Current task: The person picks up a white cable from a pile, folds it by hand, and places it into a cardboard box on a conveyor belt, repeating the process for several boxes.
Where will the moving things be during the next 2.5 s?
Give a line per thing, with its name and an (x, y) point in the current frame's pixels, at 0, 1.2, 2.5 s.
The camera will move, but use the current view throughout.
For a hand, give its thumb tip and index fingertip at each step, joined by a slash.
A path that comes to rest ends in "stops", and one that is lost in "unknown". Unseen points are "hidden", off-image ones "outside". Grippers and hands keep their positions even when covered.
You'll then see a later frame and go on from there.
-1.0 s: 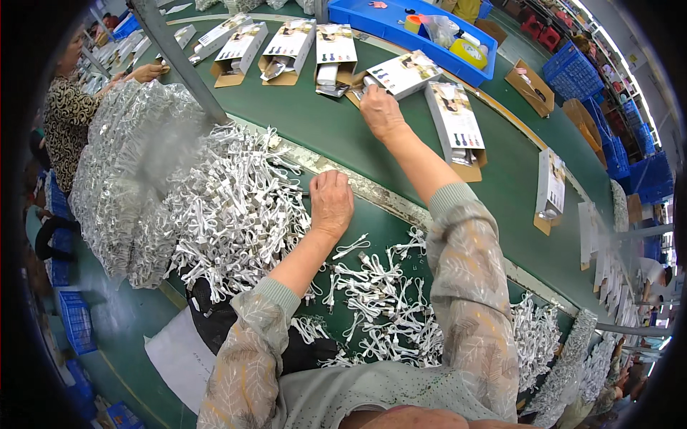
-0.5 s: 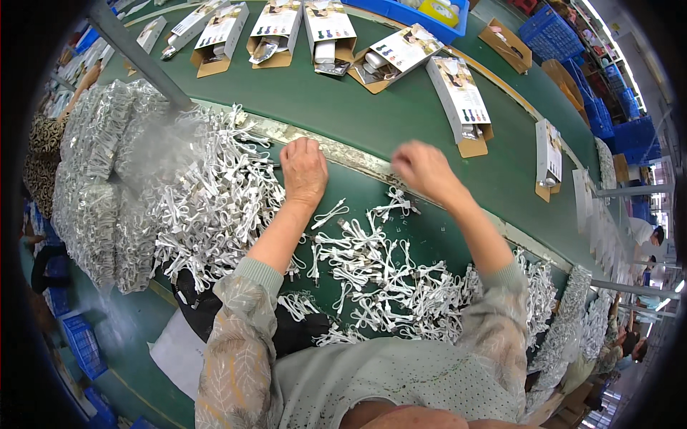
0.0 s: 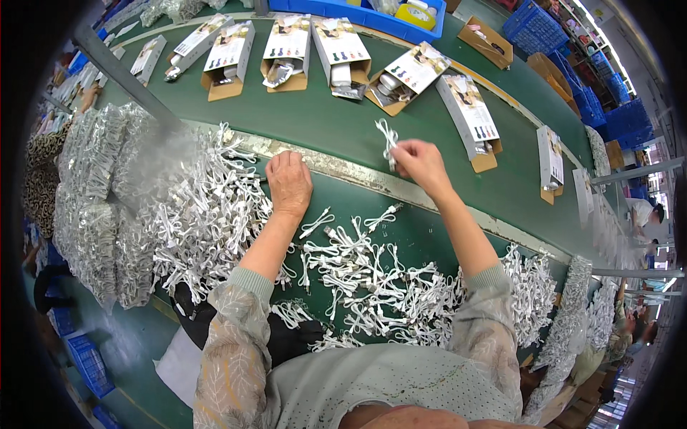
folded white cable: (389, 144) (437, 145) (511, 154)
folded white cable: hidden (431, 164) (463, 141)
left hand: (303, 163)/(299, 159) (425, 166)/(425, 171) (462, 152)/(456, 160)
right hand: (394, 150)/(395, 155) (445, 144)/(434, 139) (521, 158)/(522, 160)

